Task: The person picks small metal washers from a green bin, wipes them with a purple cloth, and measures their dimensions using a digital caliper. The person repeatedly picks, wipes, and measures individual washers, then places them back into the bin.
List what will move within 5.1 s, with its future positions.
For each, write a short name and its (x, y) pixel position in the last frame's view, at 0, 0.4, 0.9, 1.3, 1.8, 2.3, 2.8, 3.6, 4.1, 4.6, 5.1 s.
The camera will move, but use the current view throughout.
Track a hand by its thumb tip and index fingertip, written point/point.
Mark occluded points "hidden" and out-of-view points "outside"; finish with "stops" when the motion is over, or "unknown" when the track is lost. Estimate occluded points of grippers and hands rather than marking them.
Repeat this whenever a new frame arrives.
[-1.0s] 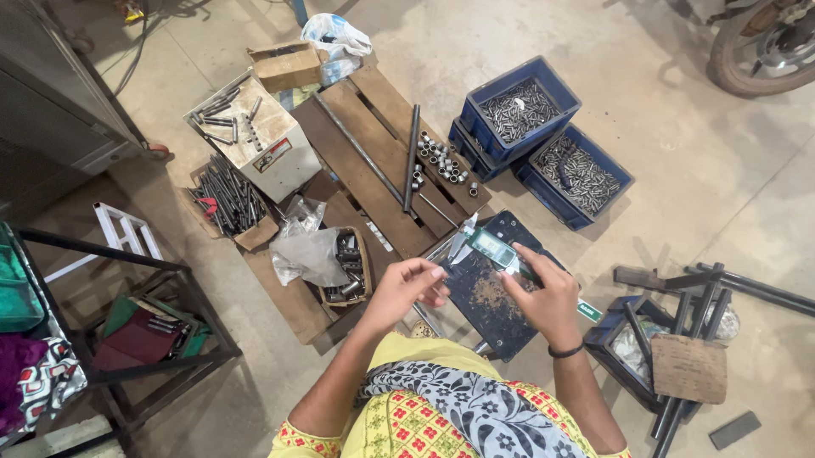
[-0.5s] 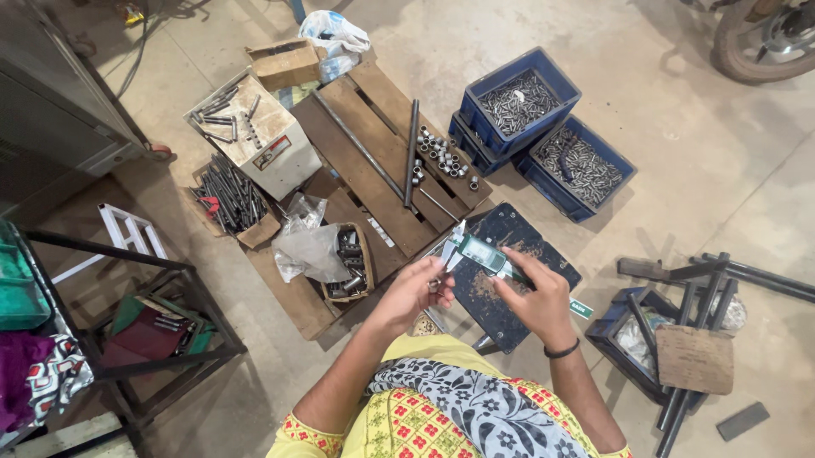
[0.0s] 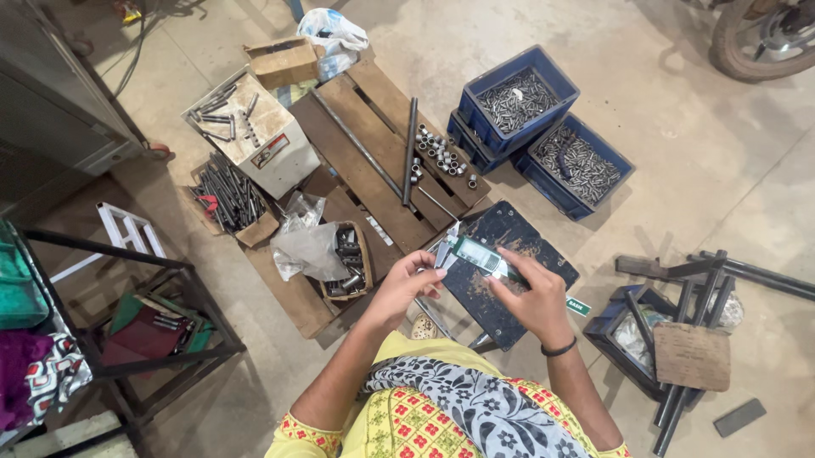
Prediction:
green digital caliper: (499, 266) (498, 269) (468, 262) (409, 282) (328, 339) (208, 436) outside outside outside outside outside
small shiny metal washer: (427, 288) (421, 291) (399, 298) (358, 333) (302, 401) outside outside outside outside outside outside
left hand: (442, 274)/(439, 270) (431, 272)/(431, 280) (407, 274)/(407, 286) (358, 308)/(363, 316) (294, 376)/(300, 379) outside outside outside outside outside outside
right hand: (491, 279)/(502, 249) (491, 284)/(500, 256) (464, 276)/(471, 252) (410, 294)/(411, 270) (335, 350)/(329, 328) (222, 439)/(203, 424) outside outside outside outside outside

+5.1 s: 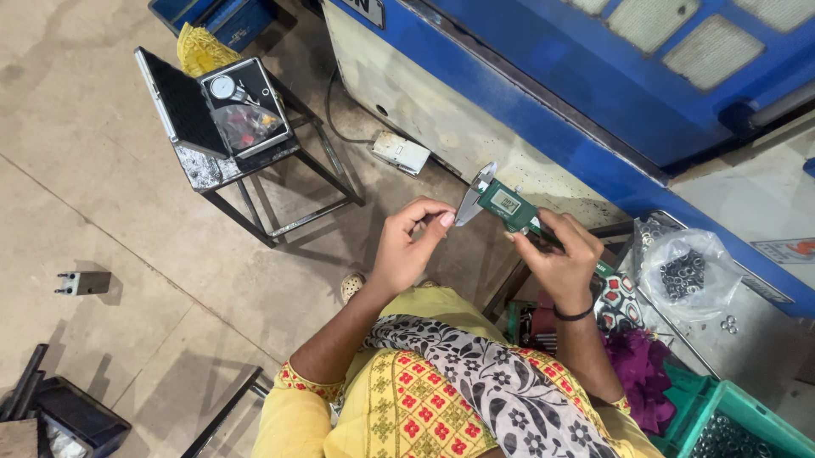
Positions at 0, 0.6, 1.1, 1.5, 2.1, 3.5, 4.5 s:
green digital caliper: (525, 215) (522, 221) (517, 224) (514, 225) (513, 226) (513, 231) (515, 241)
left hand: (450, 220)/(454, 215) (449, 216)/(455, 208) (451, 216)/(454, 201) (453, 215)/(455, 200) (460, 227)/(455, 199) (461, 230)/(460, 203) (467, 233)/(460, 244)
right hand: (513, 230)/(537, 209) (512, 236)/(536, 214) (509, 239)/(532, 216) (507, 240)/(528, 217) (506, 242)/(527, 217) (508, 246)/(529, 224) (508, 254)/(527, 232)

